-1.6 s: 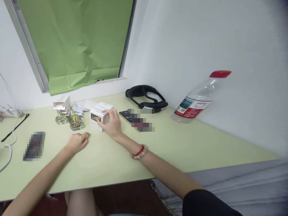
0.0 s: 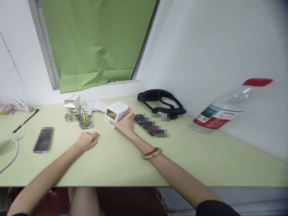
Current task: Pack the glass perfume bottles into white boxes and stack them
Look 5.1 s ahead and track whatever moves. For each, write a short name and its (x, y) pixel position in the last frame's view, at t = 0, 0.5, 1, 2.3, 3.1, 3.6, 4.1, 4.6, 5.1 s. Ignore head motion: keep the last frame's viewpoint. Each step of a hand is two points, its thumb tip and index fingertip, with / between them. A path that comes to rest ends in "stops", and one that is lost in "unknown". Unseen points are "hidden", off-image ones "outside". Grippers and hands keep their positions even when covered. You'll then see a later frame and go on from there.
white cardboard insert: (100, 106) (100, 106) (100, 106) (99, 104) (96, 103) (89, 107) (86, 119) (83, 128) (85, 133)
left hand: (95, 138)/(96, 135) (95, 139)/(97, 137) (95, 140)/(96, 138) (93, 137)/(95, 134) (90, 133)/(92, 133) (87, 131)/(88, 131) (88, 128)/(84, 123) (80, 123)/(86, 127) (86, 127)/(88, 123)
right hand: (110, 122)/(128, 107) (113, 118)/(125, 107) (109, 123)/(108, 124) (94, 114)/(95, 113) (91, 114)/(95, 103) (93, 115)/(94, 107) (93, 128)/(89, 124) (89, 134)/(86, 125) (87, 136)/(85, 120)

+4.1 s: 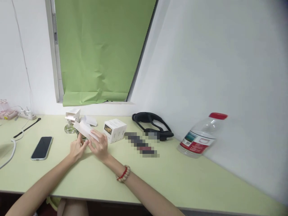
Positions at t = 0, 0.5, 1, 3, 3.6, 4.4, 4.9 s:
white cardboard insert: (86, 130) (82, 138) (84, 143) (89, 146) (90, 145) (95, 135) (93, 136)
left hand: (87, 140)/(83, 135) (79, 134)/(84, 138) (84, 138)/(87, 135) (88, 141)/(90, 142) (89, 149)/(89, 142) (73, 135)/(71, 139) (72, 117)/(69, 117)
right hand: (91, 139)/(88, 135) (87, 145)/(85, 136) (84, 147)/(84, 132) unknown

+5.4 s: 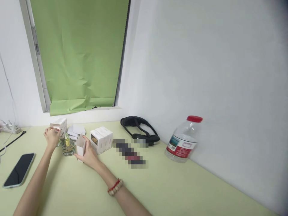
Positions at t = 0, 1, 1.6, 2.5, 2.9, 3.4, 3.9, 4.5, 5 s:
white cardboard insert: (81, 148) (83, 152) (76, 115) (86, 115) (85, 116) (82, 119) (78, 120) (77, 121) (71, 119)
open white perfume box: (59, 125) (44, 126) (51, 146) (69, 138) (68, 138) (65, 140) stops
left hand: (60, 131)/(59, 131) (25, 114)/(35, 119) (55, 127)/(49, 131) (65, 116)/(62, 124) (63, 116)/(67, 122) (64, 119)/(65, 127) (66, 120)/(67, 130) (66, 119)/(68, 130) (58, 113)/(61, 129)
right hand: (76, 155)/(83, 136) (78, 153)/(84, 139) (62, 119)/(85, 104) (85, 106)/(96, 100) (86, 107)/(93, 103) (79, 112)/(94, 103) (73, 117)/(88, 108) (70, 119)/(84, 111) (72, 117)/(79, 112)

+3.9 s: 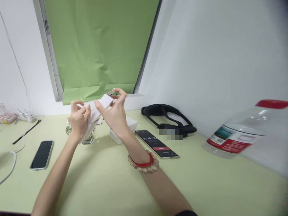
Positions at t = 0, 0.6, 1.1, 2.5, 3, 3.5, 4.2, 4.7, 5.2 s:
white cardboard insert: (101, 106) (100, 107) (93, 105) hidden hidden hidden hidden hidden hidden
open white perfume box: (89, 128) (90, 128) (89, 128) (84, 123) (86, 118) (96, 108) (98, 111) (54, 115) (65, 121)
left hand: (88, 105)/(87, 118) (87, 104)/(88, 117) (77, 98)/(80, 116) (62, 94)/(66, 111) (57, 91)/(65, 105) (97, 100)/(84, 84) (90, 99)/(85, 86) (56, 103)/(58, 108) (60, 100)/(62, 110)
right hand: (94, 103)/(112, 90) (92, 105)/(107, 95) (95, 102)/(101, 96) (95, 102)/(96, 95) (91, 107)/(87, 101) (100, 99)/(96, 96) (92, 107)/(95, 93) (83, 121)/(81, 108) (87, 130)/(84, 126)

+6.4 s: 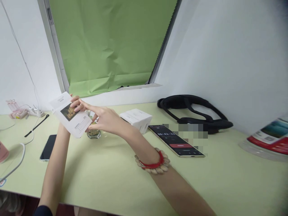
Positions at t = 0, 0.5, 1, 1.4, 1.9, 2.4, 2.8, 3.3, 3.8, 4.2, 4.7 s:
open white perfume box: (72, 116) (69, 124) (74, 129) (77, 128) (77, 128) (78, 129) (78, 129) (81, 130) (71, 138) stops
glass perfume bottle with gold top: (94, 132) (95, 131) (95, 131) (99, 132) (103, 131) (108, 130) stops
left hand: (70, 94)/(74, 103) (78, 109)/(70, 111) (79, 118)/(76, 117) (75, 118)/(74, 116) (74, 118)/(75, 118) (76, 122)/(76, 118) (77, 128)/(77, 120) (77, 128)/(78, 123) (71, 122)/(74, 123) (72, 125)/(77, 123) (74, 130)/(79, 127)
right hand: (86, 129)/(78, 102) (94, 124)/(91, 122) (94, 125)/(93, 124) (99, 125)/(98, 124) (105, 125)/(103, 123) (110, 124)/(109, 122) (109, 122)/(110, 120) (107, 121)/(108, 119) (107, 122)/(108, 119) (109, 124)/(107, 120) (107, 131)/(104, 125)

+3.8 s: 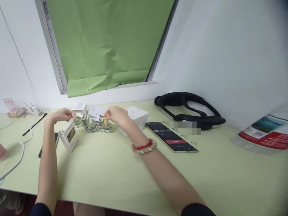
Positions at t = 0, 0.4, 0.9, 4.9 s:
open white perfume box: (69, 136) (70, 135) (71, 135) (98, 134)
glass perfume bottle with gold top: (106, 126) (105, 126) (106, 126) (116, 135)
left hand: (69, 120)/(72, 121) (70, 123)/(75, 121) (72, 128)/(77, 125) (96, 136)/(88, 129)
right hand: (105, 119)/(106, 117) (107, 122)/(105, 118) (105, 128)/(102, 123) (117, 140)/(113, 133)

